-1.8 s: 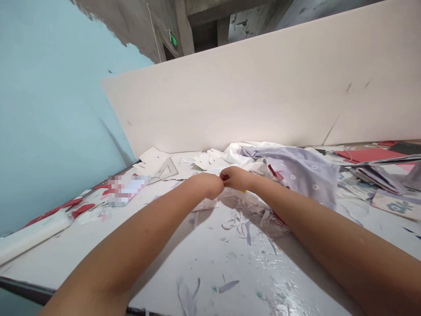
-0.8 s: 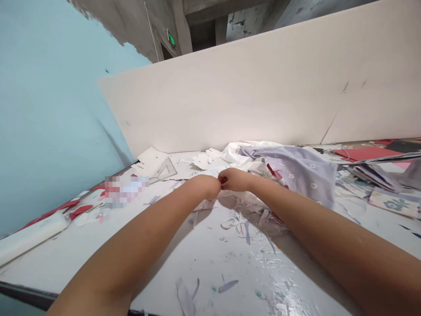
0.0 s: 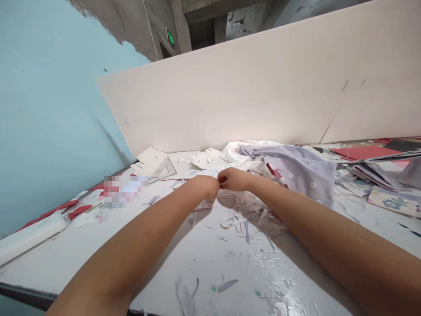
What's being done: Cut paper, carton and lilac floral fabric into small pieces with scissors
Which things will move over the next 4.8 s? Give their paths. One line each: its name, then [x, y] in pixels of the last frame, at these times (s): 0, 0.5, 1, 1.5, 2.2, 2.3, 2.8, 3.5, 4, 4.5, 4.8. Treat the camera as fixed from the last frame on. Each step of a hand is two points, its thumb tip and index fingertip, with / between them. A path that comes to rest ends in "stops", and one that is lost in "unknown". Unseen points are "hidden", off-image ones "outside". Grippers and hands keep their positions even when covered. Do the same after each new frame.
left hand: [209, 203]/[211, 201] [209, 199]/[209, 197] [196, 201]/[198, 204] [193, 201]/[201, 201] [193, 207]/[202, 208] [194, 206]/[203, 206] [193, 201]/[204, 200] [193, 209]/[205, 201] [194, 209]/[204, 204] stops
right hand: [222, 188]/[219, 187] [222, 187]/[220, 187] [212, 199]/[212, 200] [206, 208]/[208, 211] [198, 211]/[196, 212] [195, 200]/[194, 204] [221, 200]/[213, 192] [224, 214]/[213, 202] stops

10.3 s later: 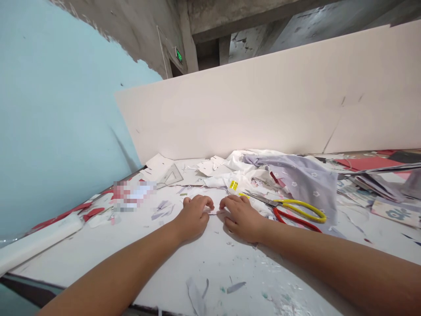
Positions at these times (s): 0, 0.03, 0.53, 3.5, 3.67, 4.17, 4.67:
red and yellow scissors: [279, 205] [279, 205] [279, 205] [316, 201] [319, 205] [328, 194] [283, 166]
flattened green carton with white inside: [212, 167] [212, 167] [212, 167] [217, 153] [212, 138] [218, 123] [238, 166]
left hand: [201, 214]/[212, 209] [201, 213]/[212, 207] [201, 215]/[212, 209] [205, 149]/[203, 149] [196, 138]/[191, 133] [194, 126]/[197, 122] [249, 174]/[252, 175]
right hand: [229, 219]/[221, 211] [229, 219]/[221, 211] [227, 219]/[219, 208] [320, 215]/[331, 208] [322, 216]/[332, 211] [312, 201]/[327, 217] [265, 159]/[262, 169]

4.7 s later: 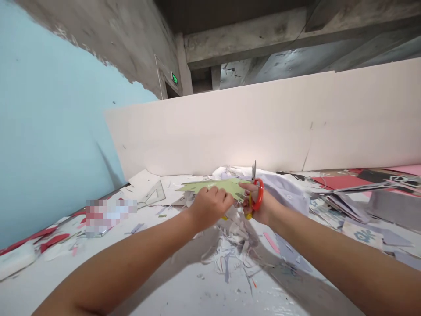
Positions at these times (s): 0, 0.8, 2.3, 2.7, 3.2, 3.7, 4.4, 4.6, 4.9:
red and yellow scissors: [254, 189] [250, 180] [236, 214] stops
flattened green carton with white inside: [214, 188] [208, 180] [174, 176] [173, 177] [173, 177] [175, 181] stops
left hand: [222, 197]/[226, 197] [212, 199]/[210, 209] [210, 196]/[215, 205] [211, 196]/[213, 204] [212, 196]/[212, 204] [212, 198]/[216, 206] [214, 200]/[218, 209] stops
right hand: [239, 181]/[237, 190] [234, 185]/[241, 185] [228, 201]/[228, 226] [227, 204]/[229, 228] [226, 207]/[229, 230] [229, 200]/[224, 223] [229, 201]/[228, 225] stops

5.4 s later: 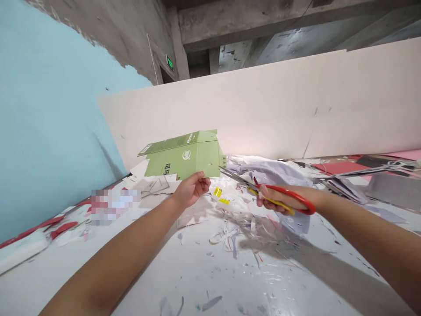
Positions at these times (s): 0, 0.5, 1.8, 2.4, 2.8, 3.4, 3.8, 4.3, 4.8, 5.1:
red and yellow scissors: [263, 190] [272, 189] [268, 190] [263, 190] [255, 196] [244, 204] stops
flattened green carton with white inside: [182, 155] [204, 163] [209, 165] [209, 165] [210, 167] [209, 174] stops
left hand: [204, 173]/[202, 177] [201, 179]/[200, 181] [204, 182]/[199, 185] [204, 183]/[200, 186] [203, 179]/[205, 184] [220, 185]/[221, 191] [219, 189]/[218, 194] [210, 197]/[207, 198] unknown
right hand: [257, 187]/[262, 204] [271, 187]/[272, 202] [270, 182]/[265, 208] [262, 184]/[265, 209] unknown

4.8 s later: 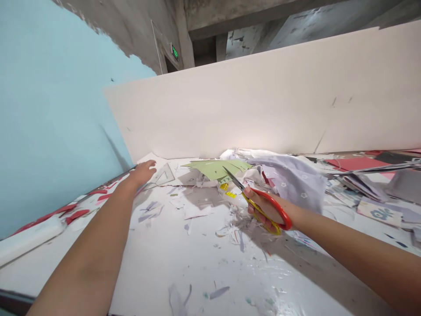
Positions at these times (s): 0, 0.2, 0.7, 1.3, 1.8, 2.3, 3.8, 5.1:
red and yellow scissors: [252, 197] [253, 197] [249, 200] [249, 201] [247, 201] [246, 200] [269, 197] [275, 200]
flattened green carton with white inside: [216, 169] [216, 169] [217, 167] [218, 165] [216, 167] [216, 168] [233, 176] [233, 176]
small green carton piece: hidden hidden hidden hidden hidden hidden [212, 166] [195, 202]
right hand: [245, 187]/[252, 212] [246, 186]/[251, 211] [244, 187]/[244, 214] [243, 191]/[242, 214] [238, 191]/[244, 218] [238, 191]/[244, 218] [255, 205]/[278, 209] [274, 216]/[282, 203]

